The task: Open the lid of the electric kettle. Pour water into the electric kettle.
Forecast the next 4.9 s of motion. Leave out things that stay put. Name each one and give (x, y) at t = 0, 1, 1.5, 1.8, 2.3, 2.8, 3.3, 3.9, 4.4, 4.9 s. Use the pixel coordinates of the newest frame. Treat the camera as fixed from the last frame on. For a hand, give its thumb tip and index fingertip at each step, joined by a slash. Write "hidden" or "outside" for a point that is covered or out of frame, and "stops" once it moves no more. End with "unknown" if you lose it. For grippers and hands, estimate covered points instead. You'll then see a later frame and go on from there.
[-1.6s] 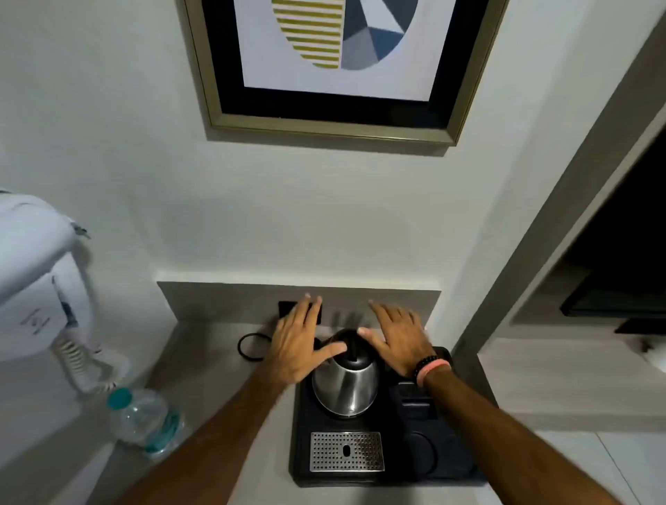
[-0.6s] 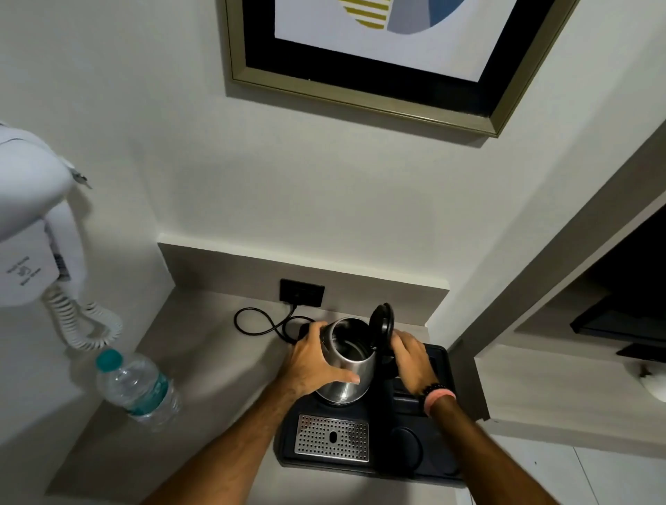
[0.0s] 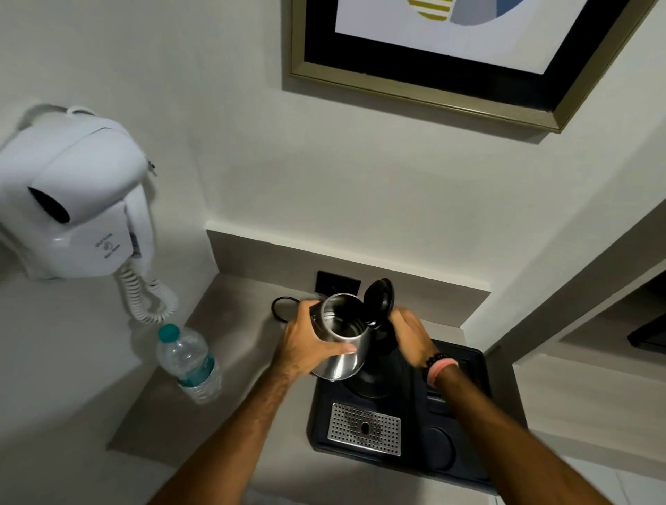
steel electric kettle with black lid: (341, 337) (275, 349) stops
clear plastic water bottle with teal label: (190, 363) (190, 363) (190, 363) (190, 363) (190, 363) (190, 363) (186, 359) (205, 360) (201, 387) (199, 387)
teal bottle cap: (169, 333) (169, 333) (170, 330) (164, 334) (180, 332) (245, 400) stops
left hand: (355, 352)/(319, 305) (278, 345)/(253, 310) (174, 338)/(166, 326) (185, 329)/(158, 335) (194, 330)/(169, 331) (249, 409)/(242, 393) (225, 352)/(171, 341) (231, 360)/(211, 324) (230, 388)/(228, 346) (226, 395)/(222, 354)
right hand: (388, 306)/(381, 327) (304, 314)/(310, 285) (304, 314)/(308, 290) (304, 315)/(308, 290) (303, 315)/(307, 291) (302, 315)/(309, 290) (302, 315)/(307, 290) (302, 312)/(312, 283) stops

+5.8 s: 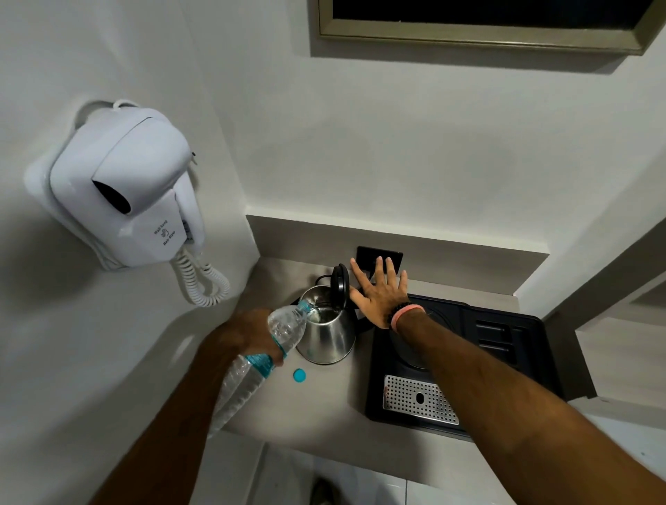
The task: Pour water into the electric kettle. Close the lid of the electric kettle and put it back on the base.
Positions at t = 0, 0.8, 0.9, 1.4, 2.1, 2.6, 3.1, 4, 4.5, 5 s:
clear plastic water bottle with teal label: (259, 361) (258, 361) (258, 360) (253, 350) (246, 335) stops
teal bottle cap: (300, 375) (300, 375) (300, 375) (300, 375) (300, 375) (302, 375) (287, 329) (229, 307) stops
left hand: (287, 367)/(279, 332) (287, 367)/(275, 329) (286, 366)/(275, 328) (279, 345)/(250, 314) (276, 345)/(237, 331) (303, 372)/(300, 359) (290, 332)/(285, 324) (237, 308)/(229, 305) (237, 310)/(227, 297) (240, 313)/(227, 294)
right hand: (349, 288)/(356, 259) (350, 289)/(356, 261) (351, 289)/(356, 261) (350, 288)/(356, 262) (350, 288)/(354, 262) (350, 288)/(356, 262) (350, 289)/(355, 261) (348, 289)/(355, 264) (318, 313)/(327, 276) (316, 318)/(320, 279)

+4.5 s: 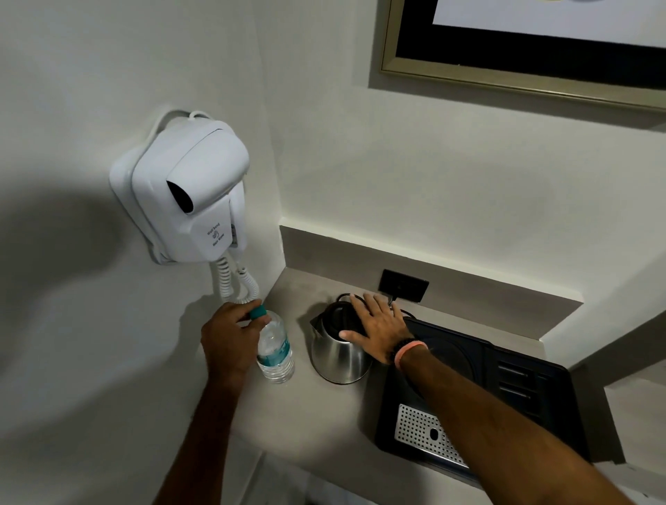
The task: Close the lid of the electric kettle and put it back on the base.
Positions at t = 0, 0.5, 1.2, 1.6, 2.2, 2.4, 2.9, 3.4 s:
steel electric kettle with black lid: (339, 344) (341, 343) (346, 344) (347, 343) (345, 344) (347, 344) (427, 339) (459, 360)
left hand: (266, 317)/(258, 302) (269, 320)/(259, 299) (330, 345)/(321, 303) (332, 355)/(321, 305) (362, 343)/(310, 308) (364, 355)/(323, 310) (451, 351)/(408, 298) (488, 378)/(445, 317)
right hand: (342, 331)/(353, 295) (338, 335)/(346, 297) (338, 335)/(348, 297) (338, 336)/(348, 299) (369, 338)/(374, 317) (376, 335)/(378, 323) (466, 331)/(469, 323) (503, 362)/(510, 349)

